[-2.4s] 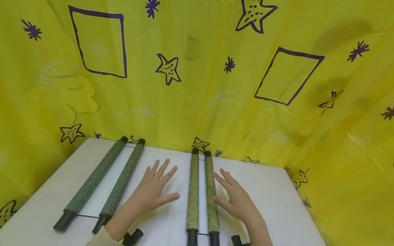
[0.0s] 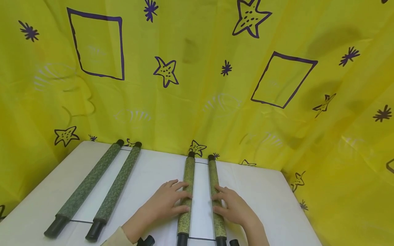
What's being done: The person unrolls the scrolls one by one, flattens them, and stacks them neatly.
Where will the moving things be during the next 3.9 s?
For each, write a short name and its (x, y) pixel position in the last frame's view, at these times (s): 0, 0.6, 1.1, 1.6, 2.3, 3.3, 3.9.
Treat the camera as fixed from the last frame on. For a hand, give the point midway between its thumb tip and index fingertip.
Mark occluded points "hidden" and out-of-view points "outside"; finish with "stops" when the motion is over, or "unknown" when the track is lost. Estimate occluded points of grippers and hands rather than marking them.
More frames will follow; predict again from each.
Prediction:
left hand: (193, 204) (194, 201) (191, 200) (191, 201) (189, 203) (182, 201) (179, 201)
right hand: (215, 205) (218, 204) (219, 205) (220, 206) (223, 208) (229, 209) (232, 209)

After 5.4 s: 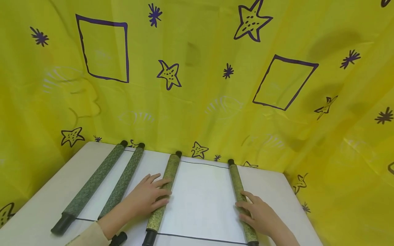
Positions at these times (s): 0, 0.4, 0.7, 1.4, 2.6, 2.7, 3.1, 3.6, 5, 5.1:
left hand: (173, 198) (171, 197) (169, 197) (168, 198) (157, 196) (157, 197) (154, 196) (153, 194) (147, 193) (147, 194)
right hand: (241, 212) (243, 212) (244, 212) (247, 212) (252, 214) (253, 214) (253, 214) (254, 214) (265, 215) (264, 215)

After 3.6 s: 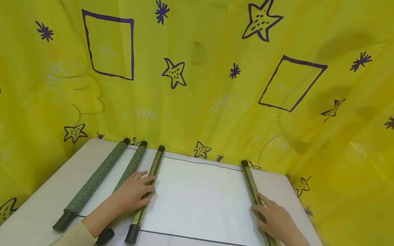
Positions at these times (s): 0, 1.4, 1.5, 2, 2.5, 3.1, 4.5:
yellow-green patterned scroll: (200, 196) (203, 198) (202, 198) (209, 202) stops
dark green patterned scroll: (110, 180) (110, 180) (110, 180) (110, 180) (110, 180) (110, 182) (144, 183)
left hand: (156, 194) (150, 193) (149, 193) (143, 193) (100, 178) (98, 180) (146, 183)
right hand: (257, 216) (268, 217) (267, 217) (246, 206) (191, 199) (128, 192) (150, 179)

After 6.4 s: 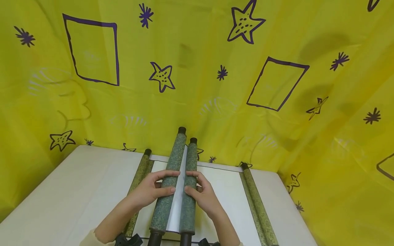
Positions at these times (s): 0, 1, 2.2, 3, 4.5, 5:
left hand: (179, 182) (177, 179) (175, 176) (172, 175) (169, 174) (166, 171)

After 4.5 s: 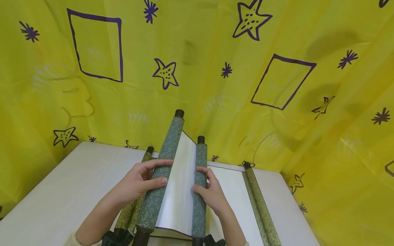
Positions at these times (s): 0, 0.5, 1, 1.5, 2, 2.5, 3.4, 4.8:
left hand: (172, 172) (169, 169) (168, 168) (166, 166) (164, 165) (163, 165) (159, 163) (159, 177)
right hand: (197, 177) (199, 177) (199, 176) (200, 177) (199, 177) (200, 178) (202, 178) (219, 181)

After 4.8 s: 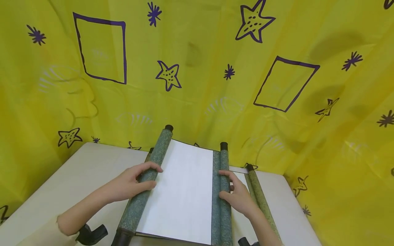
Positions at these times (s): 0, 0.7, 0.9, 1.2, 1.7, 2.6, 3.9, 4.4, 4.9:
left hand: (162, 178) (158, 181) (155, 182) (154, 182) (151, 182) (146, 181) (141, 179) (137, 177) (137, 178)
right hand: (222, 183) (227, 183) (228, 182) (230, 183) (231, 183) (236, 184) (242, 186) stops

